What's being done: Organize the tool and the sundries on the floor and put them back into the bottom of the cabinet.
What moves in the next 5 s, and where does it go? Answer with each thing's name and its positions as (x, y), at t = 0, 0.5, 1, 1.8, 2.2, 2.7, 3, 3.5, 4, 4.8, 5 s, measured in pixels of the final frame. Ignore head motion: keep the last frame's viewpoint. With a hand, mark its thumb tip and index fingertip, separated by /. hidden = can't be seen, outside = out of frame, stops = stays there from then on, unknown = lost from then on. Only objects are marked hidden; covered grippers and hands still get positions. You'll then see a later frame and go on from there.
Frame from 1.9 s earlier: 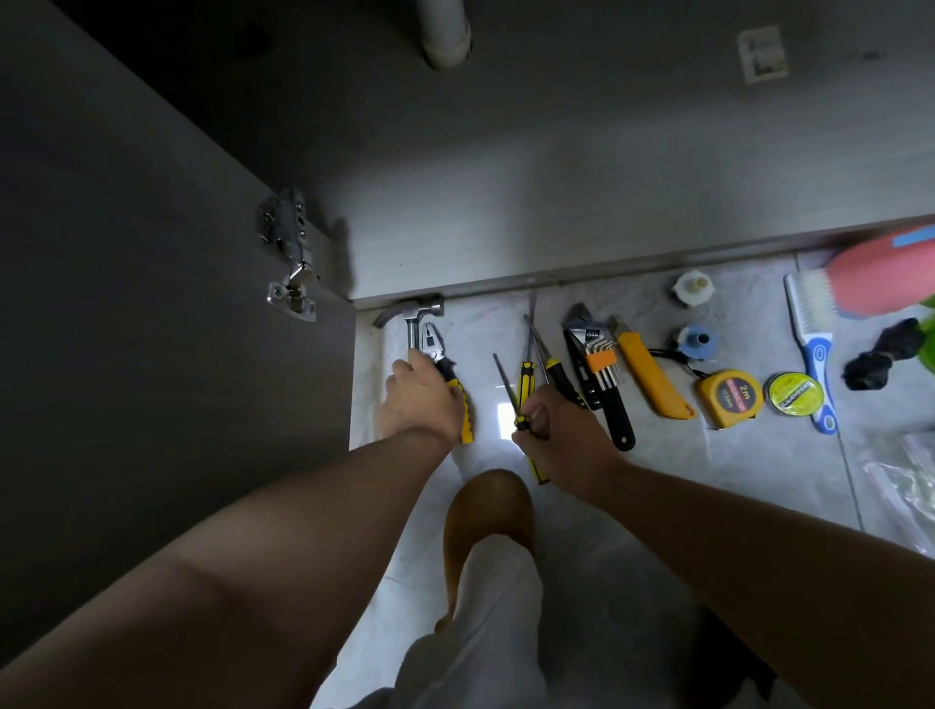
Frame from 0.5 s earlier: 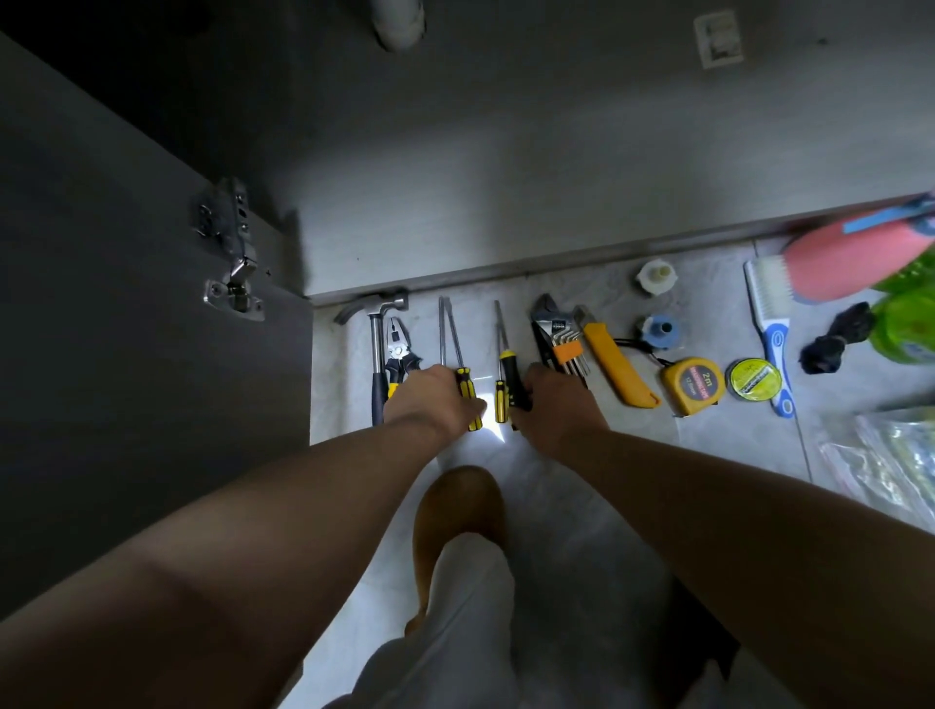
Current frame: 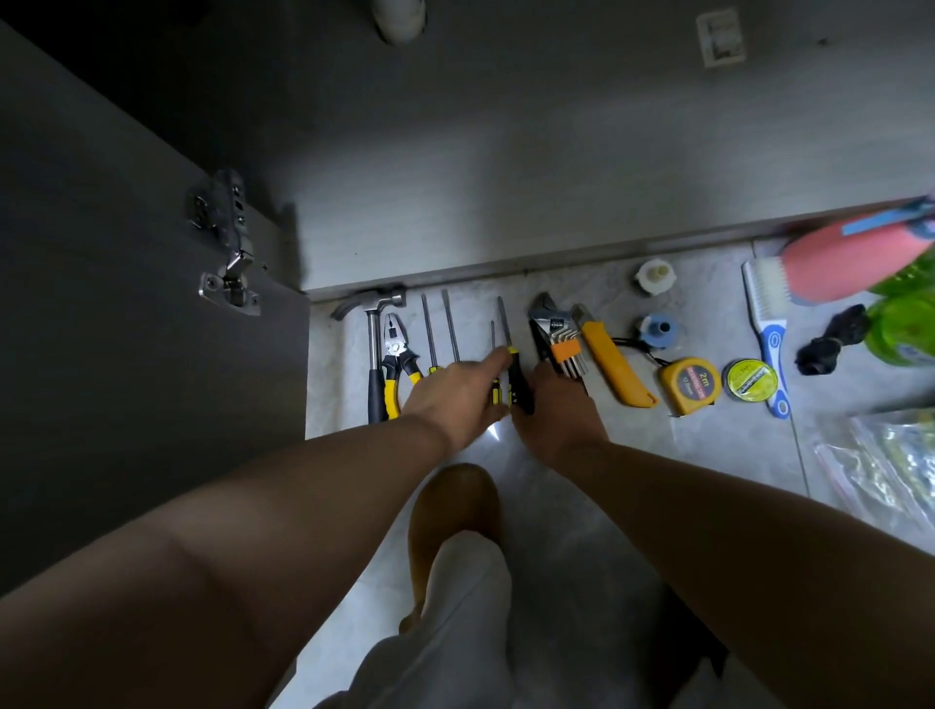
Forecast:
adjustable wrench: (549, 323) (549, 323) (549, 323) (549, 323) (549, 323) (650, 307) (666, 357) (643, 357) (581, 379) (482, 359) (457, 363)
long yellow striped screwdriver: (432, 358) (432, 358) (432, 358) (432, 358) (432, 358) (432, 358) (432, 358) (432, 358) (444, 324) (516, 338) (523, 358)
long yellow striped screwdriver: (456, 354) (456, 354) (456, 354) (456, 354) (456, 354) (456, 354) (456, 354) (456, 354) (461, 325) (528, 335) (533, 346)
small yellow screwdriver: (495, 380) (485, 370) (511, 363) (511, 363) (511, 363) (511, 363) (511, 363) (511, 363) (489, 375) (542, 339) (537, 336)
yellow utility knife: (614, 360) (614, 360) (614, 360) (632, 356) (592, 370) (599, 361) (611, 359) (618, 361) (626, 364) stops
black voltage tester pen: (542, 346) (546, 355) (541, 376) (627, 378) (642, 378) (667, 378) stops
left hand: (503, 405)/(504, 360) (489, 399)/(487, 373) (516, 399)/(519, 369) (597, 384)/(590, 359) (589, 348)/(589, 369) (587, 386)/(583, 354) (595, 395)/(600, 351) (559, 374)/(575, 362) (474, 371)/(452, 352) (478, 375)/(474, 374) (461, 377)/(448, 369)
right hand: (514, 400)/(529, 385) (555, 395)/(555, 359) (543, 404)/(552, 393) (622, 378)/(641, 369) (582, 377)/(599, 380) (641, 391)/(654, 374) (620, 393)/(648, 404) (603, 396)/(611, 402) (560, 413)/(574, 421) (494, 399)/(504, 390) (531, 395)/(537, 363)

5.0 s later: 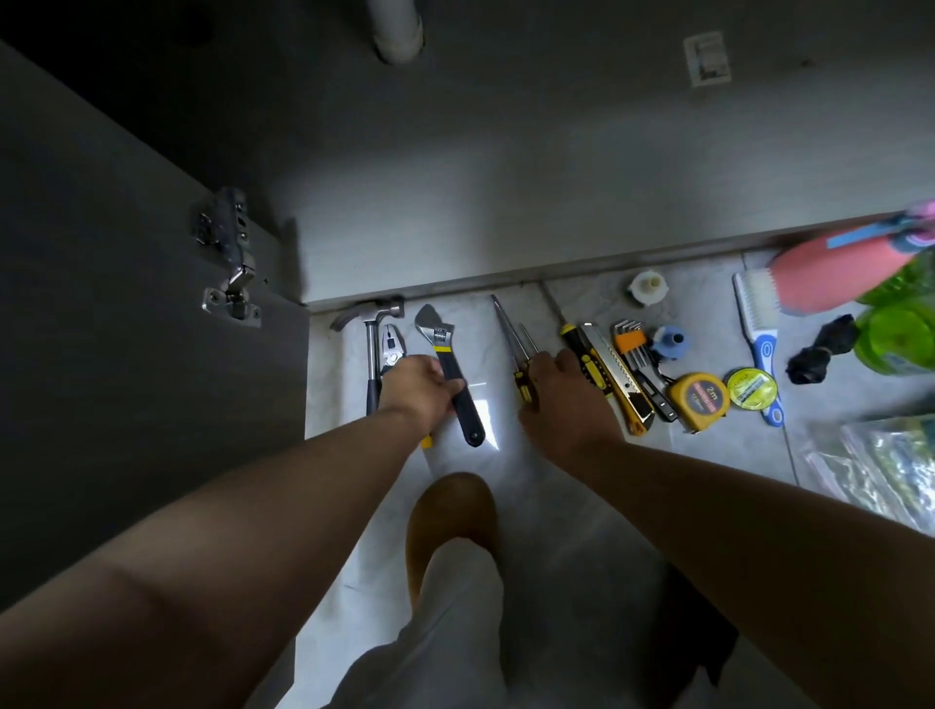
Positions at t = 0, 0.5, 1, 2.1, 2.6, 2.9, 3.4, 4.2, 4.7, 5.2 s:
adjustable wrench: (453, 374) (440, 366) stops
long yellow striped screwdriver: (519, 368) (510, 374) (475, 381) (487, 357) stops
long yellow striped screwdriver: (527, 357) (533, 360) (500, 364) (492, 341) stops
small yellow screwdriver: (532, 346) (549, 360) (551, 376) (554, 379) (511, 354) (474, 361) (509, 374) (510, 370) (499, 327) (513, 377)
thick black and yellow screwdriver: (574, 341) (574, 341) (574, 341) (575, 339) (555, 359) (498, 365) (492, 360) (491, 365) (492, 331) (498, 348)
yellow utility knife: (618, 377) (618, 377) (618, 377) (618, 377) (618, 377) (618, 377) (618, 377) (613, 368) (570, 369) (539, 364)
left hand: (458, 387)/(445, 379) (438, 400)/(460, 359) (466, 391)/(453, 400) (537, 398)/(559, 361) (528, 387)/(523, 381) (485, 378)/(487, 361) (485, 379)/(498, 372) (495, 406)/(505, 361) (514, 387)/(525, 356) (509, 382)/(516, 356)
right hand: (526, 404)/(532, 373) (512, 423)/(527, 378) (493, 422)/(488, 394) (593, 390)/(578, 336) (557, 405)/(552, 357) (507, 419)/(491, 383) (519, 391)/(515, 391) (570, 401)/(583, 365) (577, 396)/(591, 368) (571, 398)/(579, 375)

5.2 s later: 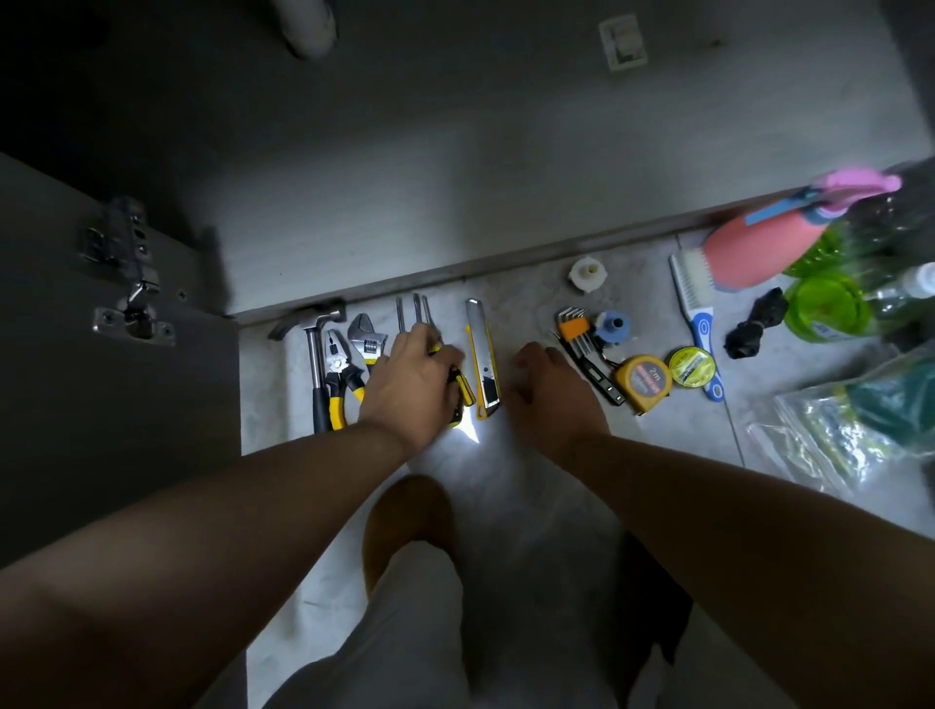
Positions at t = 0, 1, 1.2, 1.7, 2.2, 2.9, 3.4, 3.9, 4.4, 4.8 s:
thick black and yellow screwdriver: (437, 346) (438, 377) stops
yellow utility knife: (484, 358) (474, 343) (474, 340) (472, 379) stops
black voltage tester pen: (596, 374) (596, 374) (596, 374) (596, 374) (579, 409) (593, 396) (599, 390) stops
hex key set in orange holder: (574, 327) (573, 328) (548, 318) (495, 312) (497, 313) (496, 308) (503, 299) (494, 300) (496, 306) (498, 310)
yellow tape measure: (643, 382) (643, 382) (643, 382) (643, 382) (639, 391) (569, 378) (517, 407) stops
left hand: (454, 379)/(461, 353) (491, 399)/(507, 369) (488, 398)/(502, 368) (495, 389)/(512, 365) (521, 403)/(536, 392) (497, 363)/(522, 346) (495, 345)/(514, 318) (573, 331)/(608, 279) (533, 329)/(571, 270) (519, 343)/(538, 294)
right hand: (517, 390)/(523, 366) (559, 390)/(557, 344) (538, 378)/(544, 336) (550, 361)/(527, 340) (640, 412)/(632, 359) (553, 403)/(570, 356) (517, 410)/(533, 365) (608, 340)/(621, 312) (659, 368)/(656, 326) (697, 385)/(692, 339)

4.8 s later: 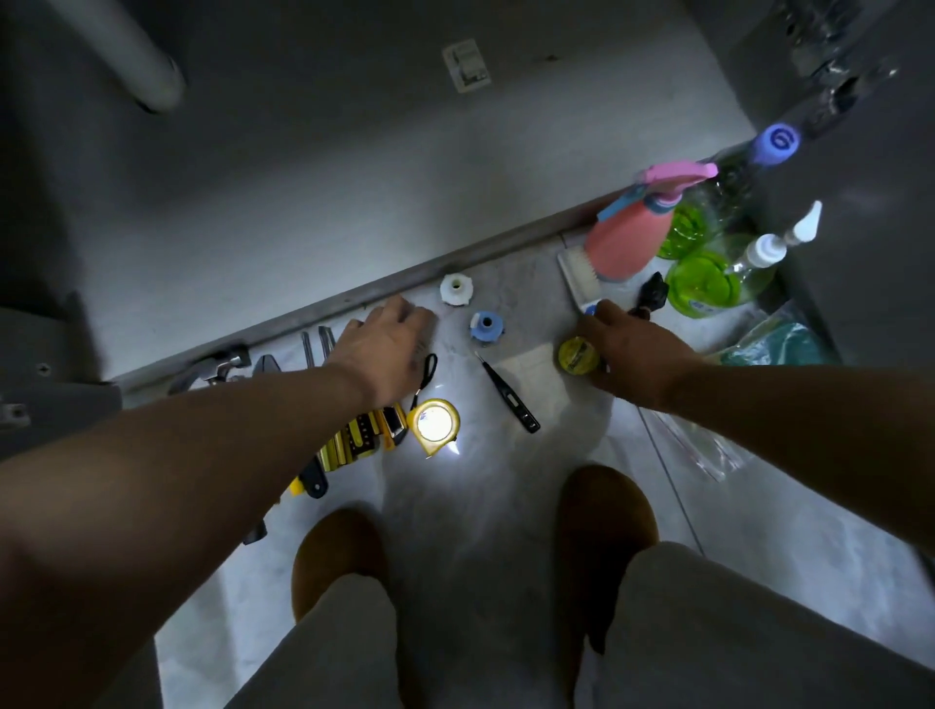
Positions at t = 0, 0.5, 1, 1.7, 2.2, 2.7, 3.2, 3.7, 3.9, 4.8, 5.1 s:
claw hammer with black grip: (218, 374) (218, 374) (207, 454) (198, 459) (279, 475) (316, 477) (298, 454) (262, 258) (230, 148) outside (90, 219)
yellow-handled pliers: (247, 419) (247, 419) (247, 419) (247, 419) (247, 419) (256, 428) (257, 441) (82, 223) outside (202, 197) (265, 282)
tape roll with yellow-green label: (579, 355) (534, 330) stops
left hand: (420, 361)/(434, 311) (388, 371)/(402, 319) (230, 473)/(221, 442) (244, 493)/(249, 484) (298, 516)/(317, 501) (291, 450)/(247, 447) (254, 459)/(273, 461) (91, 335)/(59, 350) outside (43, 203)/(6, 194) (114, 272)/(102, 272)
right hand: (595, 376)/(585, 333) (537, 347)/(542, 302) (369, 424)/(365, 402) (316, 466)/(338, 479) (291, 487)/(309, 482) (337, 508)/(337, 492) (320, 471)/(325, 455) (287, 290)/(276, 279) (294, 214)/(222, 214) (205, 237)/(184, 243) (247, 291)/(274, 311)

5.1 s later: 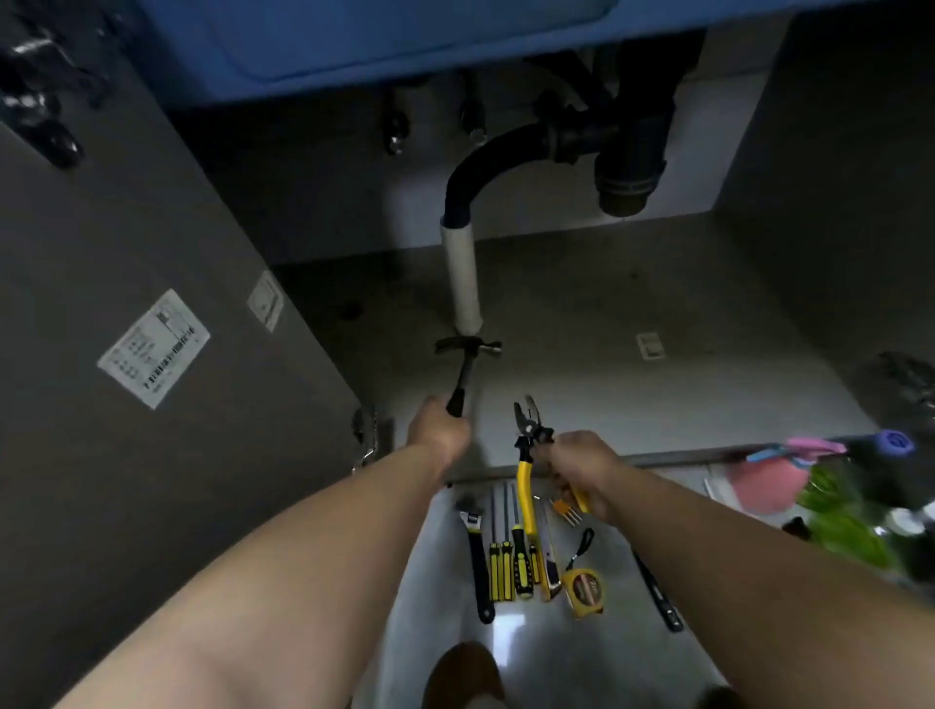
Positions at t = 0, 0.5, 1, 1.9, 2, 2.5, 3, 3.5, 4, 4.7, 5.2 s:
claw hammer with black grip: (459, 392) (425, 406) (411, 399) (406, 390) stops
yellow-handled pliers: (535, 444) (481, 415) (470, 402) (441, 393) stops
adjustable wrench: (478, 558) (478, 558) (478, 558) (478, 558) (478, 558) (478, 558) (475, 552) (483, 544) (543, 553) (505, 441) (471, 400)
left hand: (461, 419)/(454, 418) (437, 435)/(427, 417) (425, 445)/(409, 404) (409, 455)/(397, 420) (410, 459)/(401, 421) (470, 557)/(468, 559) (483, 572)/(477, 576) (492, 563)/(493, 561) (492, 552)/(482, 549) (479, 584)/(477, 569) (490, 581)/(491, 569)
right hand: (533, 448)/(537, 462) (483, 415)/(486, 425) (485, 431)/(490, 405) (435, 442)/(457, 395) (441, 440)/(454, 395) (537, 560)/(532, 552) (542, 582)/(531, 577) (488, 571)/(486, 577) (542, 599)/(533, 589) (490, 463)/(501, 475) (469, 418)/(474, 418)

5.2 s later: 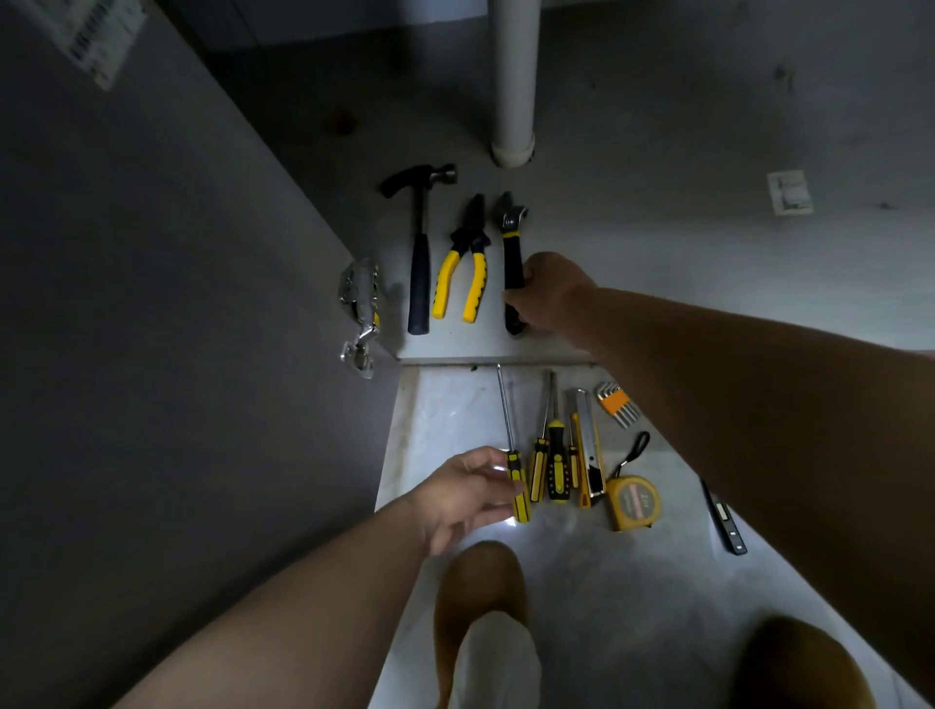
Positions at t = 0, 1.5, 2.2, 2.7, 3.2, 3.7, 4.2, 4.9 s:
long yellow striped screwdriver: (514, 453) (558, 278) (534, 276) stops
long yellow striped screwdriver: (542, 441) (542, 441) (537, 435) (580, 454) (625, 475) (586, 288) (558, 275) (565, 274)
thick black and yellow screwdriver: (557, 437) (557, 437) (557, 437) (557, 437) (557, 437) (564, 440) (558, 451) (615, 451)
left hand: (522, 491)/(523, 474) (533, 446)/(524, 438) (536, 465)/(536, 458) (583, 489)/(575, 470) (596, 476)/(607, 470) (565, 462)/(546, 449) (557, 478)/(553, 469) (605, 466)/(611, 465)
right hand: (508, 289)/(515, 289) (547, 321)/(564, 329) (518, 315)/(543, 311) (610, 433)/(616, 448) (628, 517)/(631, 500) (582, 321)/(597, 330) (554, 297)/(574, 296) (598, 474)/(619, 465)

